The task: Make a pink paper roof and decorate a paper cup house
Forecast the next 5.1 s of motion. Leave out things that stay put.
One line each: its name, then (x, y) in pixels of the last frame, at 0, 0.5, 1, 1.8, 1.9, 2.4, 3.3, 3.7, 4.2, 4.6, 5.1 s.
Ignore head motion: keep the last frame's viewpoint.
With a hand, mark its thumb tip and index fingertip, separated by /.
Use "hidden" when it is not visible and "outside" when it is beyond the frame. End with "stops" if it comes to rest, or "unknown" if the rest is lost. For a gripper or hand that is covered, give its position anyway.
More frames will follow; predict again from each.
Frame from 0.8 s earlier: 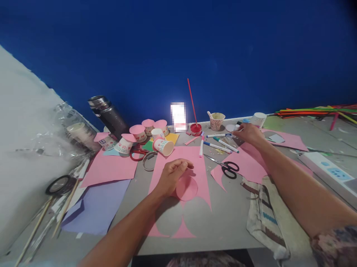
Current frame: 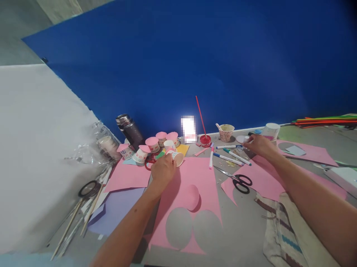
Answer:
paper cup with drawn blue window: (169, 145) (169, 145) (169, 145) (171, 147) (172, 148) (186, 164) (193, 167) (199, 170) (195, 165) (190, 169) (193, 174)
paper cup house with pink roof: (175, 156) (158, 158) (118, 167) (128, 166) stops
white and blue glue tube: (247, 139) (246, 139) (246, 140) (245, 134) (242, 135) (221, 151) (211, 172) (213, 175) (215, 170) (218, 156) (216, 163)
left hand: (172, 161)/(170, 162) (149, 164)/(148, 169) (111, 173)/(111, 177) (174, 147)/(170, 143) (174, 148)/(170, 144) (189, 168)/(183, 157) (191, 170)/(193, 161) (196, 172)/(201, 164) (185, 162)/(187, 167) (184, 163)/(184, 170) (187, 166)/(186, 174)
right hand: (243, 143)/(248, 143) (242, 144)/(248, 143) (242, 144)/(247, 144) (240, 138)/(246, 140) (238, 137)/(243, 139) (217, 153)/(217, 150) (209, 167)/(212, 171) (209, 170)/(211, 174) (213, 167)/(214, 172) (210, 158)/(213, 159) (209, 164)/(213, 166)

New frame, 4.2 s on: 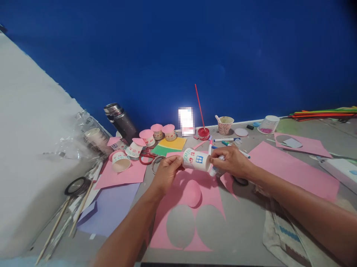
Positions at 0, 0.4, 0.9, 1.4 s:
paper cup with drawn blue window: (196, 159) (192, 164) (195, 169) (193, 170)
white and blue glue tube: (215, 163) (220, 149) (217, 157) (217, 157)
right hand: (213, 160)/(214, 166) (212, 151)/(215, 152) (210, 158)/(214, 159) (210, 159)/(214, 160)

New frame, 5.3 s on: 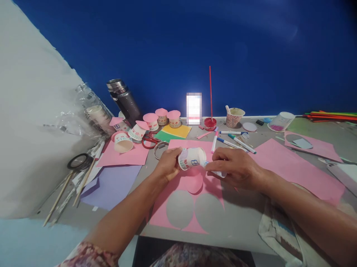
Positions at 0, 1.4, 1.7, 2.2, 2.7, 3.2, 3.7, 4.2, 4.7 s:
paper cup with drawn blue window: hidden (193, 156) (194, 160) (196, 161) (186, 154) (186, 152) (186, 151) (183, 146) (181, 144)
white and blue glue tube: (216, 171) (219, 155) (215, 169) (219, 160) (225, 147) (255, 111) (266, 112) (257, 129) (257, 129)
right hand: (214, 167)/(205, 172) (208, 160)/(211, 157) (204, 174)/(205, 168) (208, 164)/(210, 161) (221, 147)/(218, 145) (256, 110)/(253, 115) (257, 116)/(255, 114) (254, 130)/(254, 128) (212, 174)/(209, 175)

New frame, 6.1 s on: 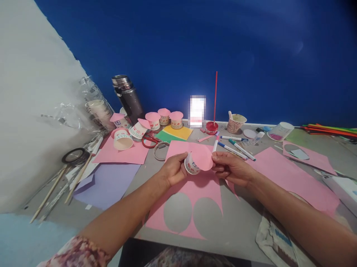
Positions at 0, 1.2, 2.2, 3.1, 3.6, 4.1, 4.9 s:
pink paper cone roof: (202, 156) (211, 147) stops
paper cup with drawn blue window: (192, 164) (201, 153) (201, 152) stops
left hand: (189, 153)/(195, 151) (191, 149)/(196, 143) (192, 151)/(196, 144) (200, 160)/(203, 147) (200, 162)/(204, 150) (199, 163)/(203, 154) (200, 165)/(204, 157)
right hand: (211, 158)/(216, 162) (214, 155)/(211, 138) (214, 157)/(211, 137) (218, 144)/(210, 140) (217, 147)/(209, 141) stops

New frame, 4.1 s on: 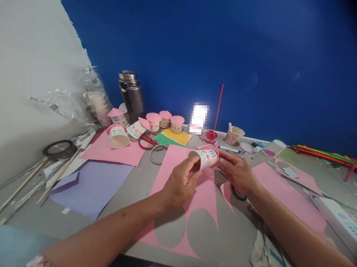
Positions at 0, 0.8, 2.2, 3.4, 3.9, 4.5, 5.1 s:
pink paper cone roof: (216, 155) (215, 156) (215, 156) (214, 161) (213, 164) (212, 158) (212, 159)
paper cup with drawn blue window: (206, 159) (205, 159) (204, 159) (202, 162) (201, 165) stops
left hand: (199, 171)/(204, 162) (201, 173)/(205, 165) (203, 163)/(201, 152) (200, 158)/(202, 154) (199, 156)/(201, 159) (189, 154)/(194, 154) (190, 155)/(195, 155)
right hand: (217, 158)/(212, 150) (217, 157)/(212, 151) (220, 155)/(212, 149) (216, 161)/(210, 155) (215, 160)/(209, 159) (217, 162)/(213, 151) (213, 164)/(209, 154)

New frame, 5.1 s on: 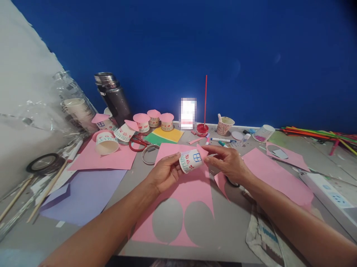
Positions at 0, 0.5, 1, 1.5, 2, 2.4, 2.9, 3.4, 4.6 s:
pink paper cone roof: (202, 153) (198, 147) (196, 149) (185, 150) (184, 155) (186, 156) (189, 160) (195, 162) (193, 161)
paper cup with drawn blue window: (190, 159) (187, 156) (189, 163) (193, 162) (195, 167) (193, 167) (194, 171) (196, 173) (193, 173)
left hand: (181, 152)/(186, 151) (177, 149)/(182, 146) (181, 153)/(185, 146) (169, 142)/(171, 131) (182, 163)/(186, 142) (186, 162)/(188, 147) (190, 167)/(190, 153) (196, 167)/(196, 154) (192, 154)/(177, 160)
right hand: (203, 157)/(200, 148) (214, 146)/(211, 144) (200, 162)/(200, 167) (204, 158)/(203, 165) (202, 160)/(201, 166) (195, 162)/(198, 167) (199, 168)/(201, 172) (200, 162)/(209, 169) (197, 165)/(207, 169)

